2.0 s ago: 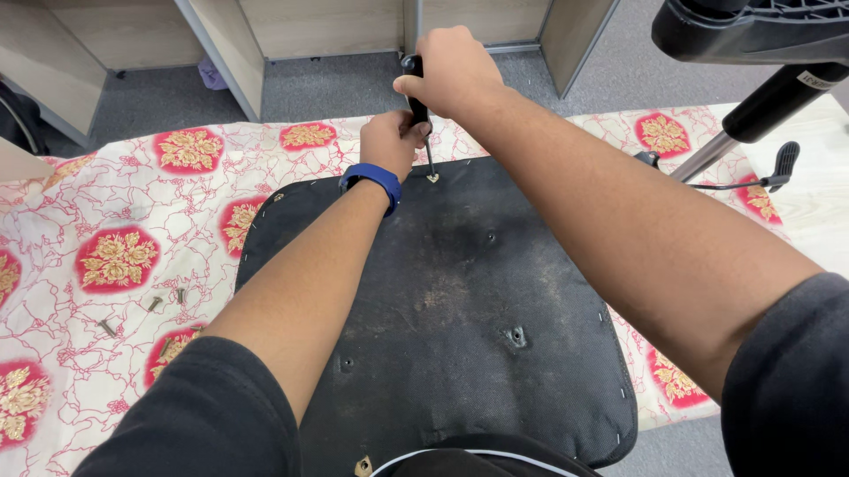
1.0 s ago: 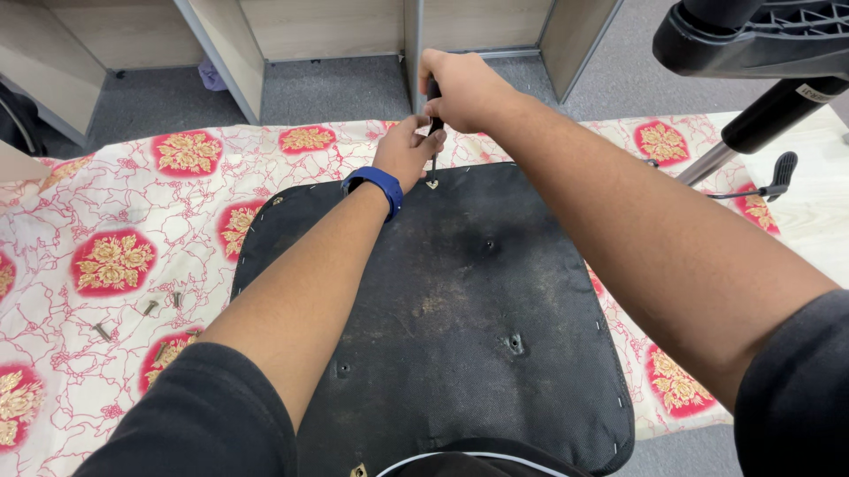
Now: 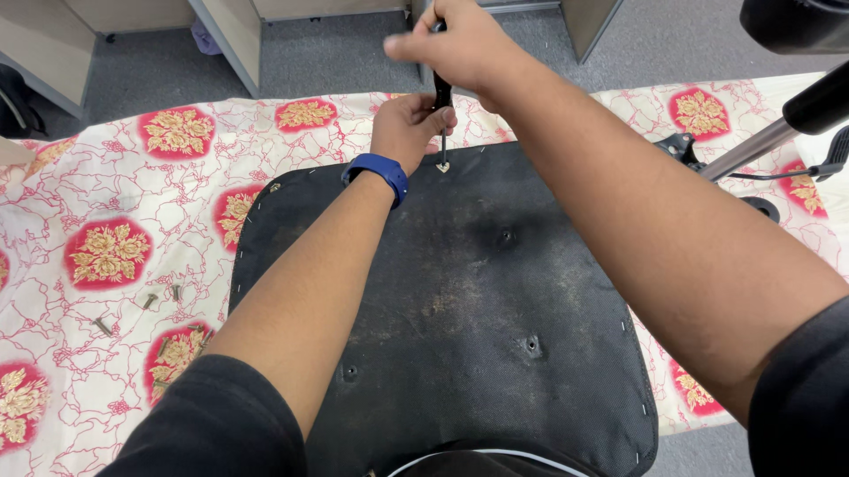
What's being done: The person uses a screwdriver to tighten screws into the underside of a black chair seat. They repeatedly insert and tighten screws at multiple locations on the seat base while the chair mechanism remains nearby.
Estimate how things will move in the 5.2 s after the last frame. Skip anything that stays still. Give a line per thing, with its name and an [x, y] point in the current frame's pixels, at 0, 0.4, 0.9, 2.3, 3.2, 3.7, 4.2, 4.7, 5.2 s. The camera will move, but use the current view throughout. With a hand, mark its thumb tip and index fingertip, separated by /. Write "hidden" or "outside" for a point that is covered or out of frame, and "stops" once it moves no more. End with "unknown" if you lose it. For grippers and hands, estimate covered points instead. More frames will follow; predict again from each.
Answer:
right hand: [398, 51]/[427, 48] [388, 3]/[419, 65] outside/[422, 42] [393, 11]/[406, 61] outside [398, 13]/[402, 35] outside/[416, 38] [409, 2]/[408, 30] [413, 20]/[398, 28]

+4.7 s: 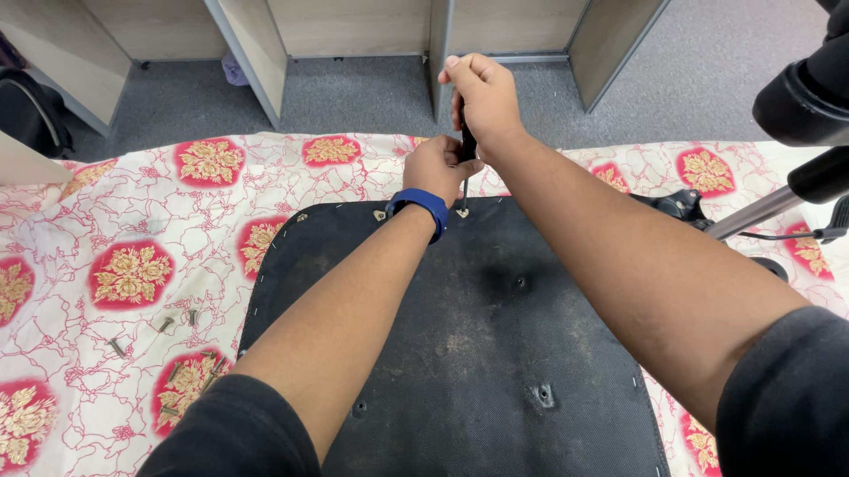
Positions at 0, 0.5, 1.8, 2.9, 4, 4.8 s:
black-handled screwdriver: [468, 146] [464, 139] [479, 147] [459, 144] [488, 156] [494, 150]
left hand: [482, 163]/[466, 150] [478, 156]/[467, 148] [488, 163]/[486, 145] [470, 157]/[465, 145] [485, 172]/[481, 155] [483, 169]/[483, 154]
right hand: [449, 60]/[444, 83] [450, 74]/[435, 80] [477, 55]/[483, 94] [427, 63]/[433, 95] [522, 45]/[505, 112] [518, 47]/[507, 94]

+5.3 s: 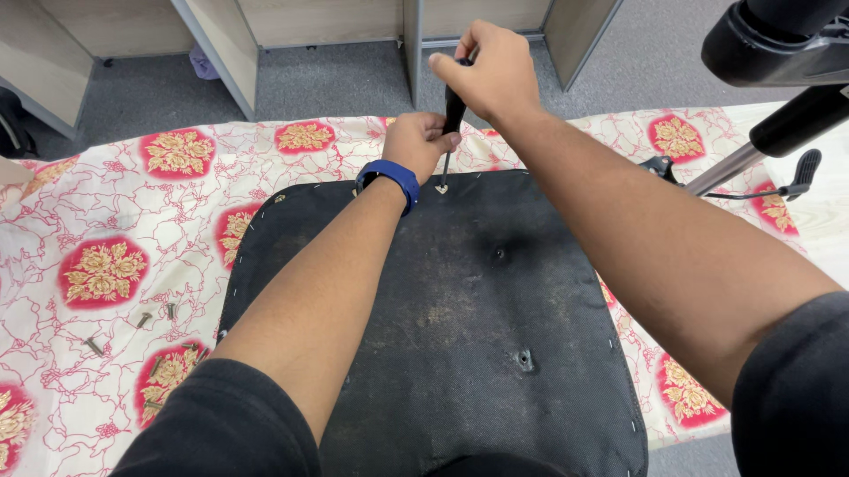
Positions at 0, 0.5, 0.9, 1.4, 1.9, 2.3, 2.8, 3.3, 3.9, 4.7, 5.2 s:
black-handled screwdriver: [454, 118] [444, 130] [450, 128] [461, 129] [462, 137] [452, 138] [447, 136] [455, 134] stops
left hand: [456, 138]/[454, 124] [456, 139]/[455, 128] [467, 150]/[446, 137] [457, 145]/[452, 125] [467, 155]/[456, 140] [469, 151]/[461, 134] [454, 153]/[451, 130] [461, 152]/[458, 131] stops
right hand: [433, 65]/[463, 68] [436, 116]/[437, 92] [436, 101]/[468, 81] [446, 89]/[473, 78] [442, 91]/[464, 75] [449, 102]/[432, 82] [460, 100]/[435, 83] [464, 104]/[450, 95] [464, 107]/[445, 90] [449, 117]/[453, 81] [450, 120]/[455, 84]

